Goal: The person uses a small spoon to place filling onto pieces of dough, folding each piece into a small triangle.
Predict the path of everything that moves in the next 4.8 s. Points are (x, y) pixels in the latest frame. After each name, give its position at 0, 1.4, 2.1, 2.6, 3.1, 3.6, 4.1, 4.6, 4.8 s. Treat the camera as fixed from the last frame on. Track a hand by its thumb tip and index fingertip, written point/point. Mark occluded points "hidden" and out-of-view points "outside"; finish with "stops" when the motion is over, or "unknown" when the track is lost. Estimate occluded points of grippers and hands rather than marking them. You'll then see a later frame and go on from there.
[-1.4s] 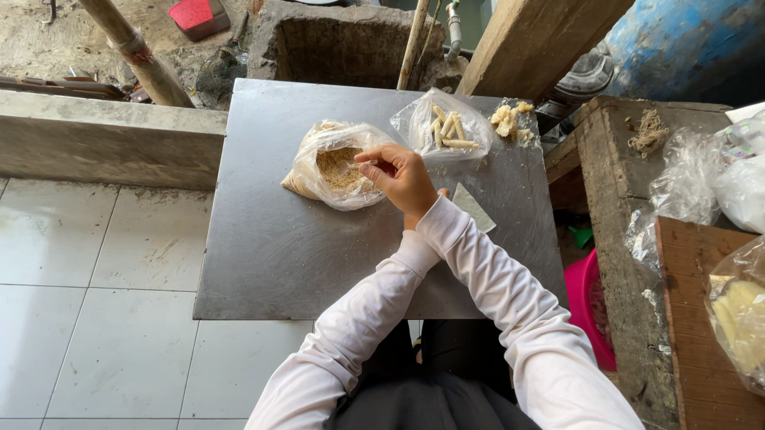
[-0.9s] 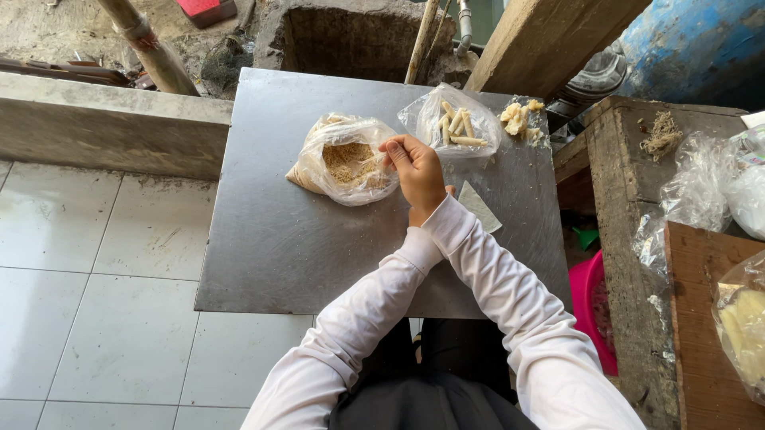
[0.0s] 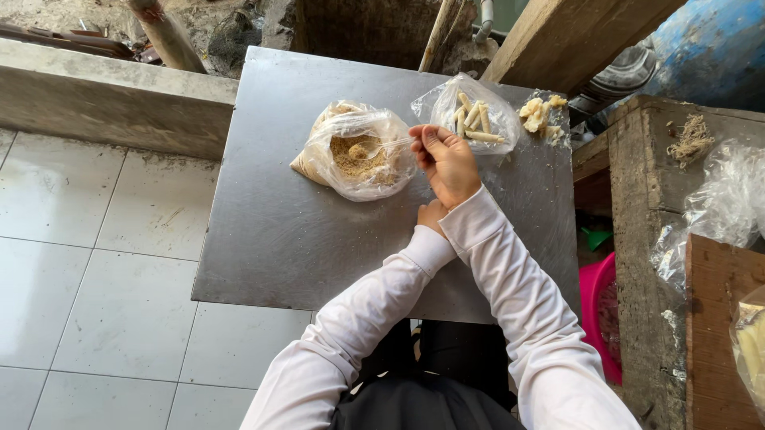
small clear plastic spoon: (385, 145) (518, 204) (365, 171) stops
thin triangular dough wrapper with filling: (487, 212) (487, 212) (477, 214) (472, 215) (467, 210) (462, 204) (460, 201) (462, 196) (463, 195)
left hand: (469, 222)/(461, 215) (449, 219)/(447, 192) (458, 215)/(454, 192) (460, 218)/(463, 195) (459, 229)/(470, 203) (460, 212)/(459, 186) (460, 212)/(455, 195) (460, 203)/(458, 187) (456, 198)/(460, 184)
right hand: (428, 129)/(414, 133) (556, 206)/(545, 203) (504, 207)/(511, 203) (483, 220)/(487, 219) (469, 226)/(468, 218) (463, 213)/(468, 203) (465, 211)/(470, 208) (469, 204)/(475, 198) (467, 201)/(474, 197)

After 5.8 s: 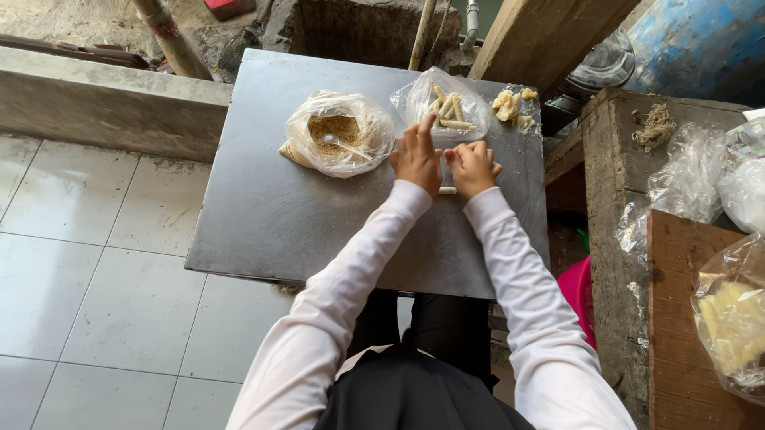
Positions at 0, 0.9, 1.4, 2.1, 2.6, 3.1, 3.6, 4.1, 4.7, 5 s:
clear plastic bag of dough wrappers: (730, 320) (730, 320) (730, 320) (730, 320) (730, 320) (730, 320) (756, 294) (503, 280) (368, 256) (313, 250)
left hand: (438, 153)/(428, 115) outside/(458, 409) (418, 403)/(438, 381) outside (495, 419)/(504, 385) (658, 386)/(671, 343) (720, 246)/(735, 223) (511, 268)/(528, 232) (370, 335)/(369, 305) (261, 237)/(227, 218)
right hand: (438, 158)/(449, 159) (463, 396)/(438, 372) (449, 406)/(438, 395) outside/(442, 412) outside outside outside (558, 354)/(491, 300) (412, 251)/(426, 225) (360, 271)/(361, 267)

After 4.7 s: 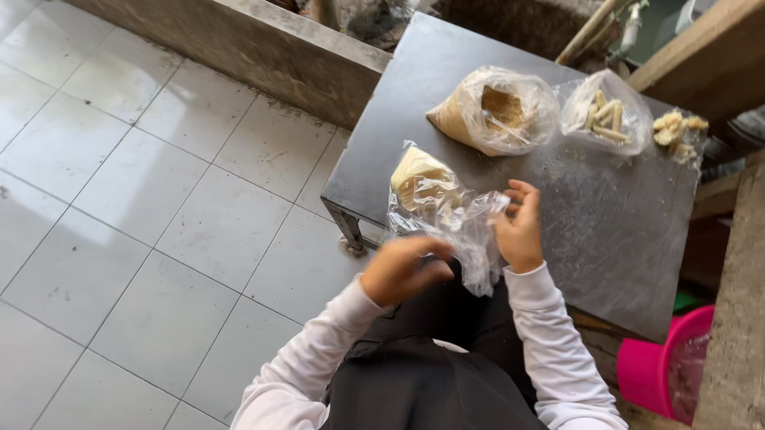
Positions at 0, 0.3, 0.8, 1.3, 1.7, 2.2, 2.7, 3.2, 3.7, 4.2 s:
clear plastic bag of dough wrappers: (440, 209) (393, 187) (381, 177) (382, 168) (382, 164) (380, 165) (348, 169) (344, 182) (358, 183) (360, 198)
small stack of triangular dough wrappers: hidden hidden hidden hidden hidden hidden (517, 161) (548, 178) (506, 179) (508, 216)
left hand: (446, 276)/(449, 247) (347, 168)/(317, 144) (336, 151)/(328, 131) (342, 151)/(327, 125) (338, 150)/(324, 125) (319, 143)/(311, 124) (384, 163)/(358, 100) (421, 204)/(417, 146) (423, 209)/(421, 167) (484, 216)/(486, 174)
right hand: (489, 208)/(509, 183) (444, 212)/(445, 209) (386, 164)/(376, 153) (374, 148)/(373, 151) (368, 150)/(367, 149) (391, 135)/(389, 130) (557, 139)/(541, 137) (568, 169)/(596, 143) (512, 175)/(525, 141) (528, 210)/(531, 177)

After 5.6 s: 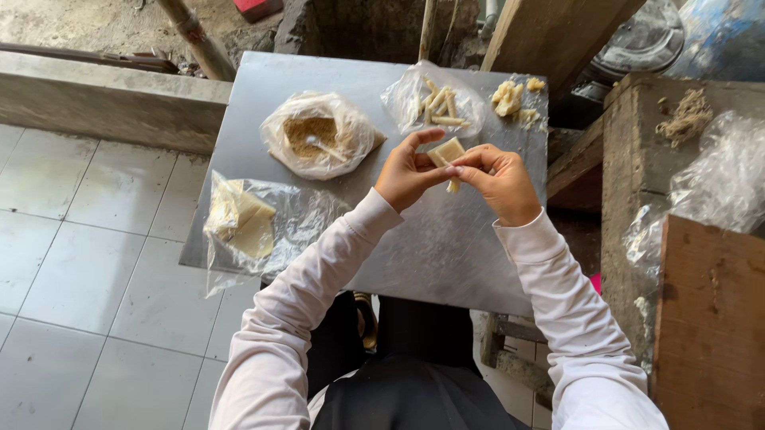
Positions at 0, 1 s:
small stack of triangular dough wrappers: (446, 155) (404, 169)
left hand: (452, 170)/(440, 132) (399, 169)/(392, 143)
right hand: (459, 170)/(453, 168) (499, 127)/(496, 123)

